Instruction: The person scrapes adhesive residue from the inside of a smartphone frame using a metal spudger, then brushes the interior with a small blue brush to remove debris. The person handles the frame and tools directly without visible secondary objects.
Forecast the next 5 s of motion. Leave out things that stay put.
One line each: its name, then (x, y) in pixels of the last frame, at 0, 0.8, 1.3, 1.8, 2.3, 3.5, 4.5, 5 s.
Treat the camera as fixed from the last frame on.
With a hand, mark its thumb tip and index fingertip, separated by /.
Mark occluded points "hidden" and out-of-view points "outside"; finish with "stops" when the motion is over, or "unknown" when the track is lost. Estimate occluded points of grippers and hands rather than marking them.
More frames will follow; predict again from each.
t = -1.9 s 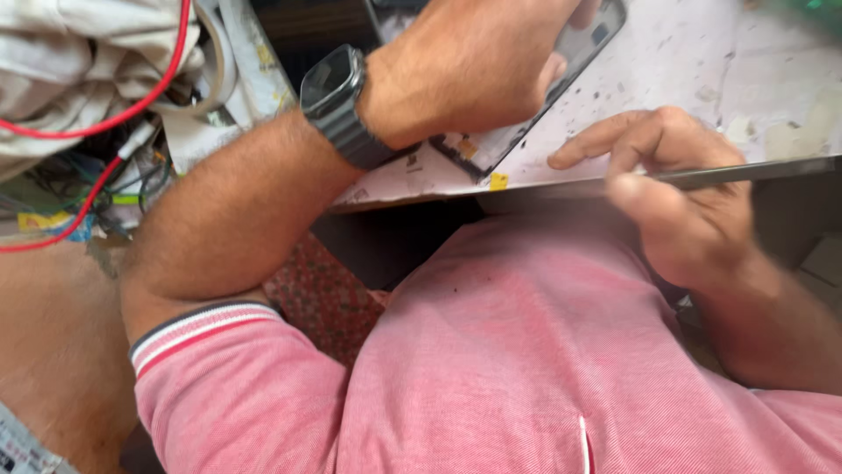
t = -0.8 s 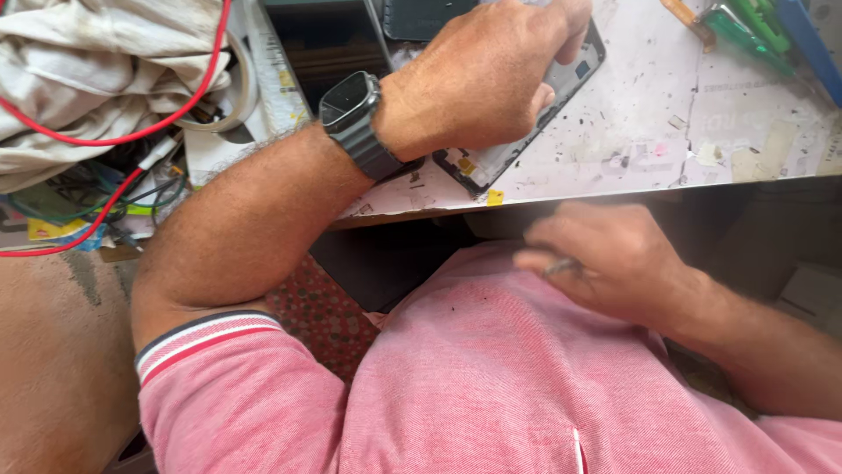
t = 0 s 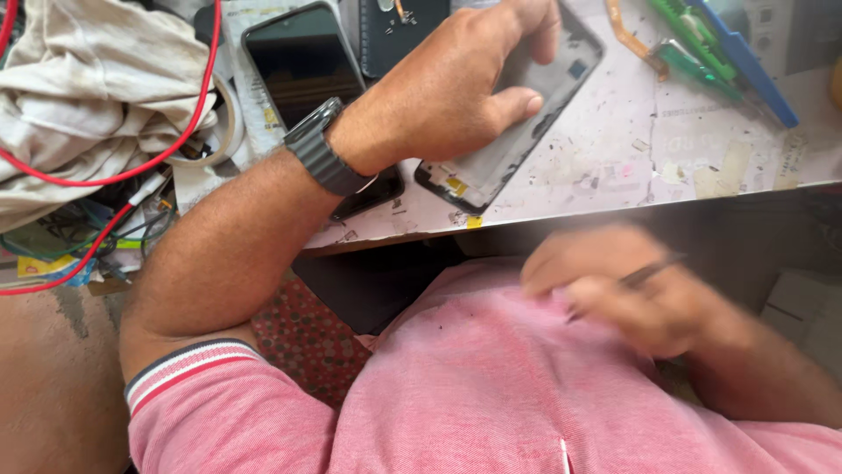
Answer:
black and silver smartphone frame: (510, 108) (498, 123) (496, 128) (496, 127) (498, 121) (500, 127) stops
metal tweezers: (629, 283) (583, 212) (593, 199) (601, 173) (610, 161) (611, 180) (610, 186) (638, 156)
left hand: (533, 105)/(536, 55) (519, 121)/(529, 75) (520, 123)/(528, 81) (519, 126)/(529, 81) (522, 121)/(532, 81) (518, 123)/(531, 82) (525, 128)/(534, 83) (527, 126)/(536, 86)
right hand: (575, 303)/(538, 292) (543, 195)/(533, 183) (540, 186)/(548, 178) (545, 172)/(552, 168) (548, 162)/(558, 160) (559, 161)/(572, 156) (564, 158)/(579, 156) (585, 142)/(599, 137)

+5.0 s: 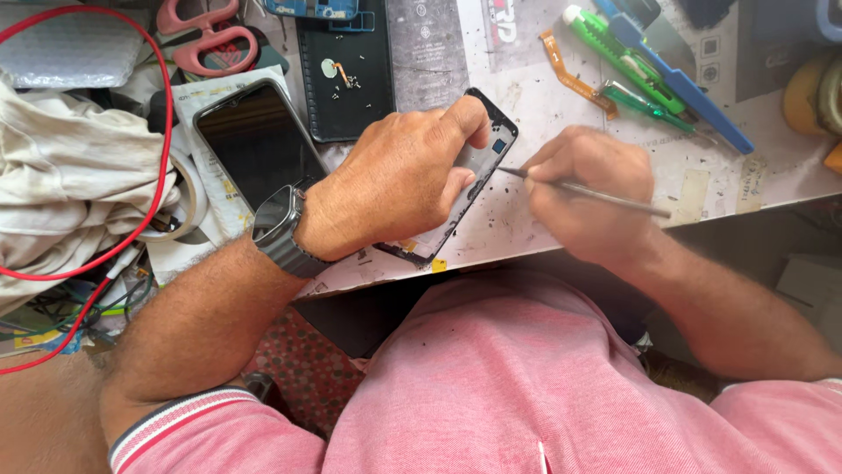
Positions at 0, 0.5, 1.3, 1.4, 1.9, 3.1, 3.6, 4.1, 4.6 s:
metal tweezers: (584, 192) (574, 215) (498, 234) (493, 236) (535, 290) (503, 244) (496, 254) (511, 245) (538, 244)
right hand: (533, 180)/(544, 177) (523, 186)/(535, 186) (482, 214)/(468, 201) (500, 221)/(473, 201) (492, 268)/(507, 256) (492, 229)/(481, 208) (484, 227)/(464, 210) (507, 209)/(472, 184) (521, 240)/(503, 223)

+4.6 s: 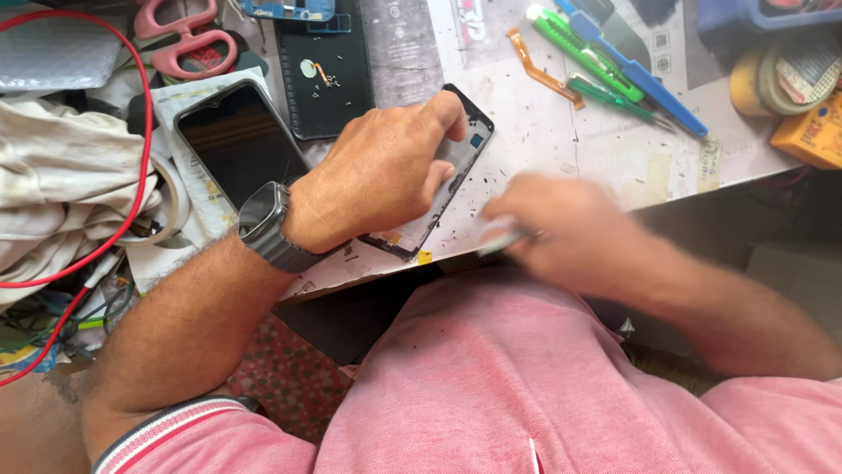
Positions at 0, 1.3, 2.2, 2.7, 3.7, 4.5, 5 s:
black and silver smartphone frame: (429, 172) (430, 172) (426, 171) (430, 139) (426, 122) (434, 180) (432, 180)
metal tweezers: (520, 236) (483, 194) (518, 312) (539, 384) (507, 347) (543, 227) (550, 219)
left hand: (454, 166)/(454, 127) (451, 172)/(450, 131) (449, 170)/(453, 128) (448, 114)/(426, 103) (462, 100)/(440, 47) (455, 179)/(458, 140) (453, 181)/(454, 145)
right hand: (503, 233)/(485, 217) (489, 182)/(480, 164) (534, 203)/(513, 179) (508, 337)/(507, 332) (498, 358)/(485, 351) (506, 227)/(506, 214) (506, 208)/(517, 198)

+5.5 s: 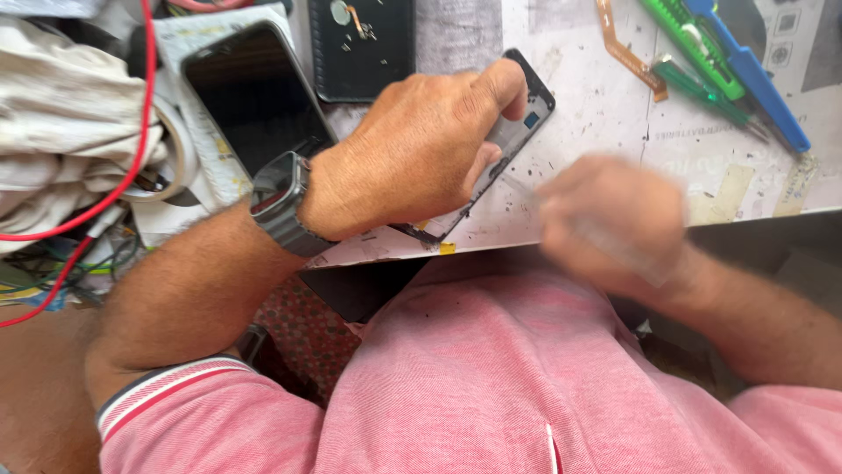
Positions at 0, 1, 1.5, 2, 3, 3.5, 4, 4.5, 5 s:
black and silver smartphone frame: (474, 150) (473, 152) (468, 164) (466, 172) (466, 175) (467, 170) stops
metal tweezers: (587, 232) (617, 206) (627, 237) (614, 227) (600, 191) (623, 207) (600, 212) (609, 205) (570, 247)
left hand: (494, 151)/(505, 105) (493, 153)/(505, 109) (491, 168)/(504, 123) (497, 180)/(505, 133) (497, 183)/(505, 136) (496, 171)/(504, 129) (503, 161)/(505, 120) stops
right hand: (546, 208)/(557, 210) (553, 194)/(560, 184) (547, 233)/(563, 216) (540, 217)/(553, 201) (531, 193)/(537, 186) (545, 195)/(551, 192) (558, 200)/(556, 184) (556, 183)/(579, 180) (534, 228)/(551, 219)

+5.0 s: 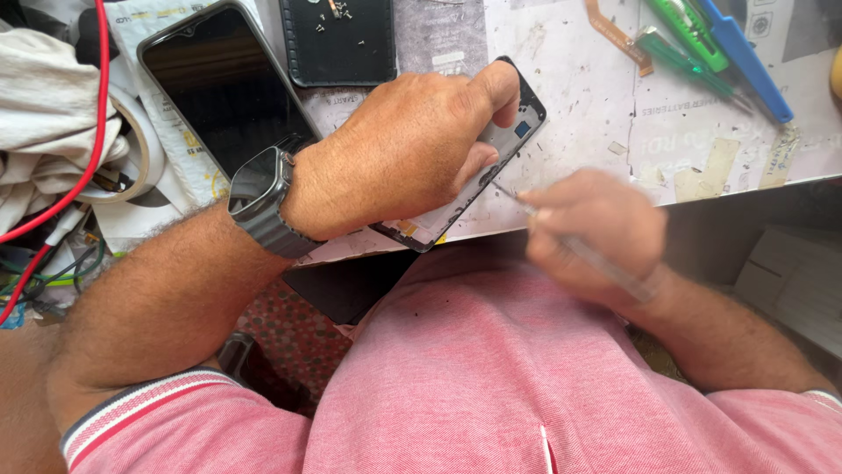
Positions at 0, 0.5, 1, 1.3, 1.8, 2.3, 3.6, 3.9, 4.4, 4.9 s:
metal tweezers: (574, 242) (587, 233) (572, 245) (605, 213) (572, 242) (584, 231) (559, 212) (507, 230) (537, 225) (525, 209)
right hand: (534, 222)/(553, 213) (535, 207)/(553, 204) (542, 211)/(560, 212) (557, 181)/(580, 181) (539, 214)/(559, 214) (540, 201)/(561, 203) (545, 200)/(533, 182) (509, 198)/(493, 176) (531, 212)/(541, 191) (512, 191)/(511, 169)

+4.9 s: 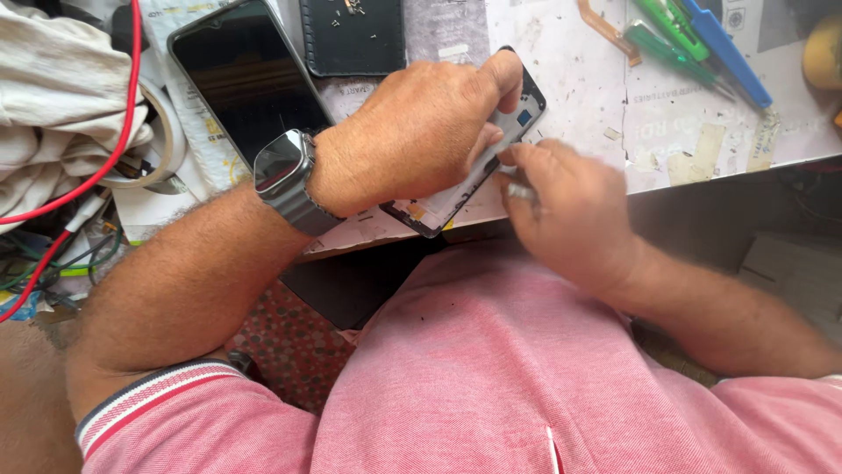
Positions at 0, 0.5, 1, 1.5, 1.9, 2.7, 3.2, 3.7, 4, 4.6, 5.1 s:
metal tweezers: (524, 192) (516, 198) (507, 211) (506, 210) (513, 198) (523, 185) (595, 150) (499, 235) (478, 287) (504, 258) (484, 275)
right hand: (511, 176)/(509, 155) (506, 182)/(501, 161) (516, 188)/(493, 172) (501, 177)/(499, 169) (533, 178)/(511, 168) (538, 172)/(514, 164) (556, 154)/(563, 133) (519, 220)/(476, 171) (507, 277)/(444, 234) (475, 259)/(471, 203) (454, 280)/(451, 207)

